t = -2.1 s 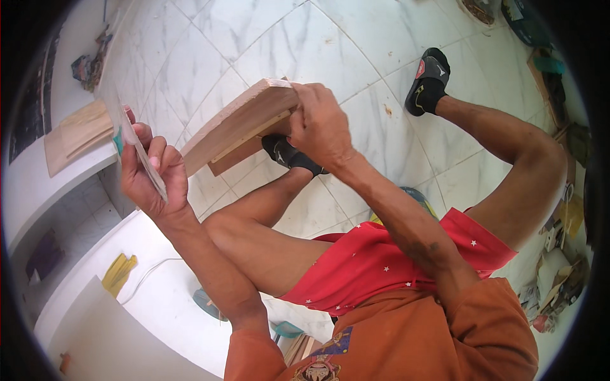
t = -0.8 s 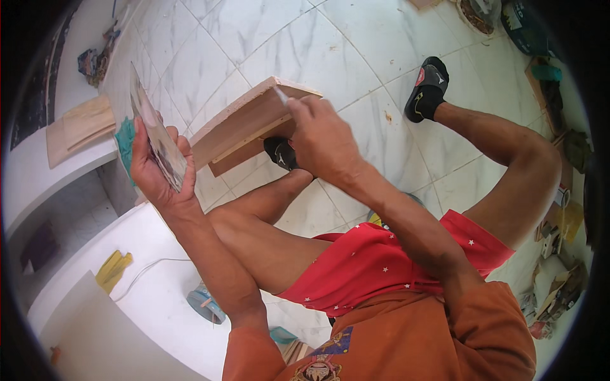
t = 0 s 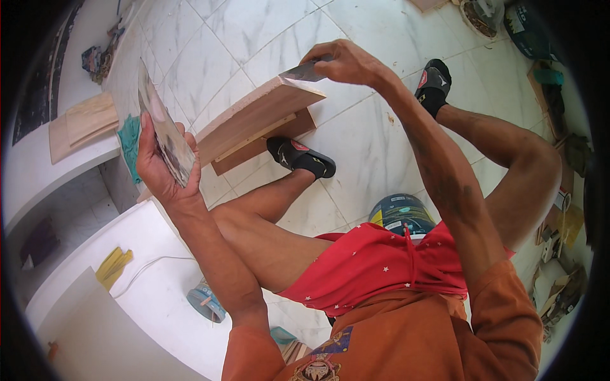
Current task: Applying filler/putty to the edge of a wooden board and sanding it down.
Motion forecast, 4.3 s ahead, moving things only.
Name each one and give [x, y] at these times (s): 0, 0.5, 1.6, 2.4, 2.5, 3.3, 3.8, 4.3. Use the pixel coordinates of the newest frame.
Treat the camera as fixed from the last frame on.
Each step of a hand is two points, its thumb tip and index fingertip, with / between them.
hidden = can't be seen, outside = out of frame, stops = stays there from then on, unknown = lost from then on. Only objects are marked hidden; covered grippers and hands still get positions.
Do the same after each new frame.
large putty-stained metal plate: [165, 129] [170, 127] [258, 113] [208, 113] [206, 115] [171, 124] stops
small putty scraper: [305, 71] [290, 105] [307, 92] [338, 87] [348, 81] [327, 86] [324, 88] [325, 91]
left hand: [149, 124]/[154, 92] [150, 116]/[155, 97] [233, 89]/[235, 69] [182, 98]/[186, 81] [176, 102]/[178, 85] [148, 101]/[151, 91] [145, 105]/[152, 100] [148, 101]/[157, 98]
right hand: [318, 69]/[305, 62] [311, 125]/[297, 102] [368, 122]/[297, 119] [360, 82]/[334, 83] [359, 77]/[339, 71] [338, 90]/[323, 84] [334, 92]/[320, 86] [333, 96]/[319, 88]

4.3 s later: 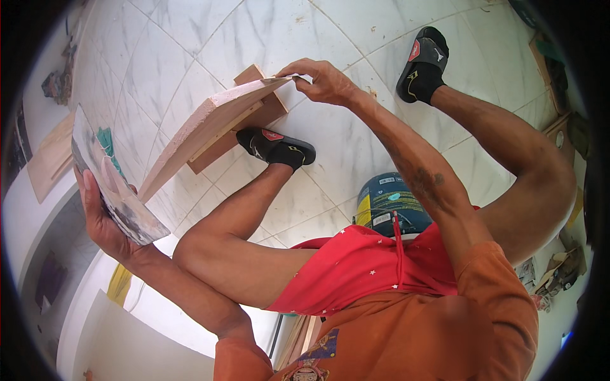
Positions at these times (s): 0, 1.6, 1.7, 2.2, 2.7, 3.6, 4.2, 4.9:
large putty-stained metal plate: [112, 183] [113, 194] [110, 198] [111, 195] [108, 202] stops
small putty scraper: [286, 77] [283, 83] [278, 85] [271, 83] [281, 76] [289, 80] [283, 101] [292, 87]
left hand: [82, 174]/[91, 161] [84, 186]/[91, 168] [81, 191]/[88, 172] [82, 187]/[89, 168] [78, 193]/[91, 179] [81, 196]/[94, 188] stops
right hand: [297, 81]/[278, 75] [292, 88]/[280, 78] [289, 91]/[275, 81] [294, 95]/[275, 84] [299, 82]/[281, 73] [306, 97]/[291, 82] [299, 113]/[287, 94] [306, 95]/[291, 83]

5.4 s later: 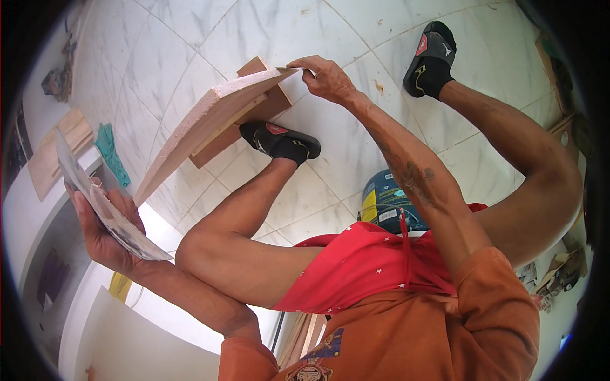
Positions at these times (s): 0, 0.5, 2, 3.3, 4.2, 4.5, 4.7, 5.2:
large putty-stained metal plate: [101, 206] [101, 205] [97, 221] [97, 225] [98, 225] [100, 224] [101, 222] [104, 215]
small putty scraper: [291, 69] [290, 76] [292, 82] [285, 75] [279, 71] [272, 73] [278, 83] [283, 74]
left hand: [76, 200]/[89, 188] [78, 199]/[80, 169] [71, 211]/[70, 168] [71, 219]/[65, 169] [73, 220]/[67, 171] [72, 218]/[67, 172] [72, 218]/[70, 174] [77, 210]/[72, 168]
right hand: [306, 70]/[290, 64] [305, 87]/[290, 75] [299, 95]/[292, 81] [302, 90]/[289, 79] [304, 83]/[287, 70] [289, 92]/[273, 76] [295, 105]/[277, 89] [297, 80]/[286, 71]

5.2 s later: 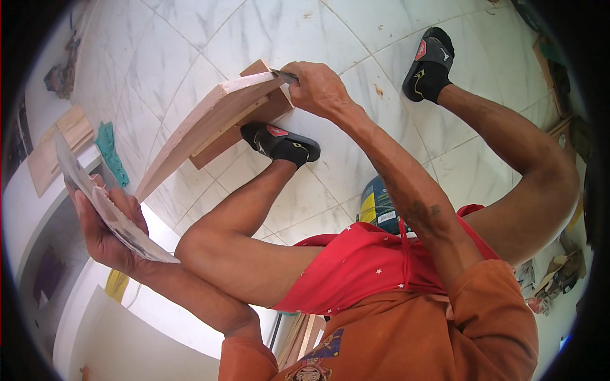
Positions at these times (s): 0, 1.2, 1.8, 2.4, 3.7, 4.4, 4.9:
large putty-stained metal plate: [105, 207] [129, 175] [128, 177] [129, 179] [130, 180] [126, 185] [125, 185]
small putty scraper: [285, 76] [269, 80] [261, 81] [290, 81] [293, 75] [286, 74] [298, 69]
left hand: [78, 200]/[75, 159] [93, 177]/[88, 147] [91, 177]/[89, 145] [92, 180]/[89, 147] [98, 176]/[92, 149] [87, 176]/[90, 155] [88, 177]/[91, 153]
right hand: [299, 82]/[288, 73] [280, 88]/[267, 75] [277, 103]/[263, 77] [295, 86]/[290, 75] [305, 79]/[291, 68] [301, 82]/[287, 73] [310, 71]/[296, 63]

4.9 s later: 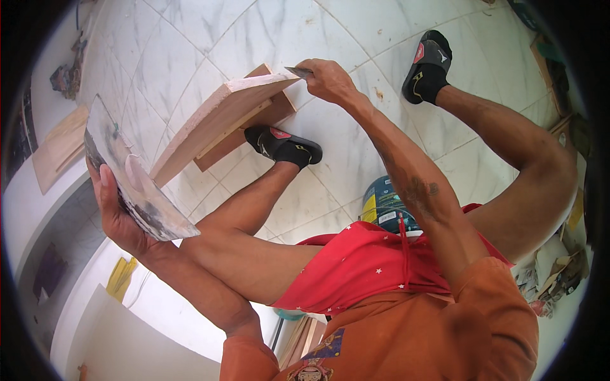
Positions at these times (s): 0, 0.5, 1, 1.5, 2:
small putty scraper: [299, 72] [284, 88] [284, 87] [293, 82] [289, 78]
right hand: [311, 75]/[298, 67] [302, 100]/[288, 86] [283, 111]/[277, 89] [301, 90]/[293, 76] [303, 94]/[293, 78]

